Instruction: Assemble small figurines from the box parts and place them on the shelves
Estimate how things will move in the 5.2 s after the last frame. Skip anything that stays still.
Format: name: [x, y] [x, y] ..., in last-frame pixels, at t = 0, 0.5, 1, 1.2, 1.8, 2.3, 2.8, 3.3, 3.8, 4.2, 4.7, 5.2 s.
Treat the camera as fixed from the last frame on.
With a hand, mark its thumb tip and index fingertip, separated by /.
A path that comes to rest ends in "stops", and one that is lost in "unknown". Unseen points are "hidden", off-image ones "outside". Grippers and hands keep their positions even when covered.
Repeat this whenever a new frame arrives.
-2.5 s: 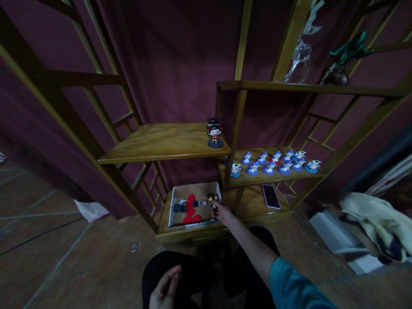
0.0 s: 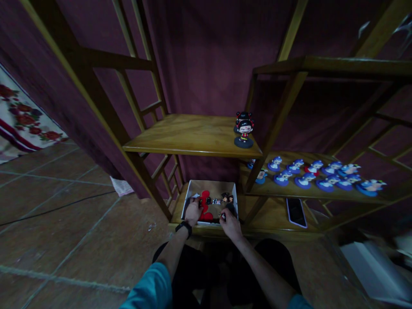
round dark grey figurine base: hidden hidden [201, 205] [202, 206] [208, 207] [206, 208] [208, 208] [209, 209] [211, 210] stops
left hand: [203, 208]/[203, 200] [195, 206]/[198, 199] [201, 205]/[199, 204] [203, 206]/[200, 205] [206, 208]/[206, 206] [205, 208]/[206, 207] [207, 211]/[207, 208] [209, 213]/[208, 204] [214, 214]/[212, 211] stops
right hand: [223, 219]/[221, 215] [223, 219]/[221, 214] [222, 219]/[221, 214] [222, 219]/[220, 214] [228, 209]/[226, 208] [220, 210]/[219, 206] [219, 213]/[219, 209] stops

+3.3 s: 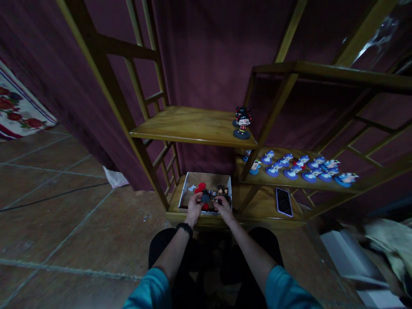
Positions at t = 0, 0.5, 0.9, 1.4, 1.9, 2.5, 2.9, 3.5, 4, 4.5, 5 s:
small black-haired doll figurine: [218, 202] [218, 201] [216, 202] [216, 201] [216, 202] [215, 202] [215, 203] [215, 202] [212, 198] [208, 196] [196, 195]
round dark grey figurine base: [205, 198] [207, 199] [208, 200] [208, 200] [208, 201] [209, 201] [209, 202] [209, 201] [206, 198] [201, 199] [196, 202]
left hand: [205, 202]/[204, 194] [210, 203]/[208, 200] [211, 204]/[210, 201] [210, 204]/[210, 201] [211, 204]/[210, 201] [211, 205]/[210, 202] [210, 205]/[209, 203] [211, 203]/[209, 202] [208, 200]/[207, 199] [201, 200]/[200, 199] [194, 199]/[191, 204]
right hand: [214, 202]/[215, 199] [214, 203]/[215, 198] [214, 203]/[214, 198] [214, 204]/[214, 198] [214, 204]/[214, 199] [213, 203]/[213, 200] [213, 205]/[213, 201] [212, 203]/[212, 200] [212, 200]/[209, 196] [207, 198]/[204, 194] [202, 198]/[202, 190]

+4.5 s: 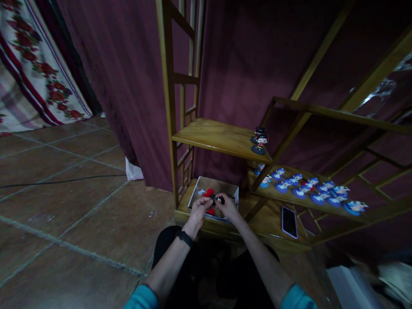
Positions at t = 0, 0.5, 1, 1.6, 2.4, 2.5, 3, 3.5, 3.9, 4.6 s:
small black-haired doll figurine: [219, 200] [209, 196] [209, 196] [203, 196] [198, 194] [200, 193] [192, 198] [198, 197] [204, 197] [211, 203]
round dark grey figurine base: [213, 201] [208, 203] hidden hidden [207, 197] [203, 201] [203, 199] [207, 199] [207, 206] [206, 198]
left hand: [214, 202]/[212, 201] [207, 200]/[204, 204] [207, 203]/[205, 204] [202, 201]/[198, 200] [199, 201]/[196, 195] [200, 202]/[198, 195] [200, 204]/[199, 194] [205, 204]/[204, 198] [204, 205]/[204, 202] [208, 203]/[196, 194]
right hand: [218, 202]/[215, 198] [214, 200]/[215, 193] [210, 201]/[209, 200] [205, 202]/[204, 199] [206, 200]/[207, 192] [206, 199]/[206, 192] [202, 207]/[203, 190] [206, 204]/[206, 192] [212, 205]/[211, 198] [210, 205]/[211, 198]

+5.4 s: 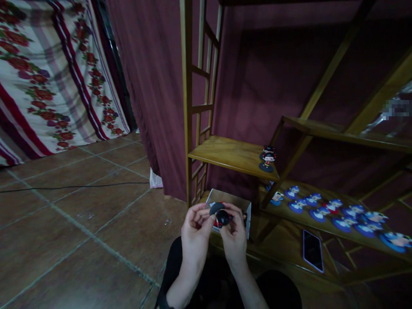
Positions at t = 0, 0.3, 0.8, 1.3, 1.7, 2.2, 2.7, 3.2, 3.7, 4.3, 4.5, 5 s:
small black-haired doll figurine: [221, 217] [213, 208] [217, 209] [214, 209] [215, 214] [218, 221] [220, 213] [223, 225] [212, 220] [213, 221] [212, 221] [206, 222]
round dark grey figurine base: [217, 209] [216, 219] [218, 221] [220, 217] [223, 217] [228, 225] [228, 220] [217, 213] [205, 211] [205, 213] [203, 213] [201, 212]
left hand: [215, 220]/[206, 210] [212, 218]/[209, 213] [216, 217]/[212, 214] [216, 219]/[214, 214] [219, 222]/[219, 218] [223, 229]/[223, 224] [223, 222]/[222, 218] [216, 223]/[209, 211] [202, 222]/[197, 209] [203, 222]/[203, 214] [201, 223]/[202, 216] [198, 221]/[200, 214]
right hand: [221, 222]/[222, 214] [219, 219]/[217, 212] [221, 217]/[219, 215] [225, 218]/[223, 210] [224, 224]/[225, 212] [227, 233]/[228, 222] [228, 224]/[229, 213] [221, 225]/[222, 219] [217, 228]/[217, 214] [207, 221]/[210, 217] [205, 222]/[208, 216] [213, 216]/[209, 213]

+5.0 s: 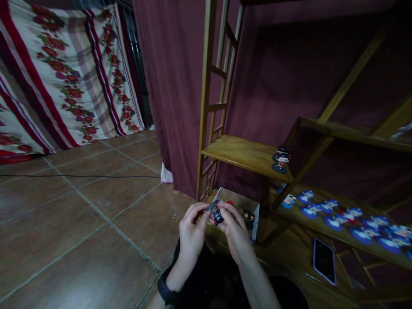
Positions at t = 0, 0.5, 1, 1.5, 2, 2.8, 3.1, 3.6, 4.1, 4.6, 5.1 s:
small black-haired doll figurine: [217, 215] [215, 218] [212, 216] [203, 205] [205, 207] [199, 209] [194, 210] [195, 212] [202, 213] [200, 210] [199, 210]
round dark grey figurine base: [212, 205] [212, 206] [208, 204] [205, 215] [206, 220] [201, 221] [199, 222] [198, 223] [204, 225] [202, 221] [202, 220]
left hand: [210, 213]/[211, 208] [209, 214]/[211, 208] [206, 212]/[206, 205] [202, 213]/[201, 208] [204, 216]/[202, 211] [200, 219]/[198, 213] [197, 221]/[197, 214] [197, 221]/[197, 215] [202, 222]/[203, 215] [201, 218]/[203, 213] [201, 216]/[202, 211]
right hand: [224, 210]/[220, 208] [221, 214]/[219, 212] [220, 211]/[216, 210] [212, 213]/[211, 208] [207, 215]/[207, 213] [202, 216]/[203, 215] [203, 215]/[201, 215] [201, 217]/[202, 213] [206, 218]/[208, 215] [205, 216]/[207, 212] [204, 213]/[207, 211]

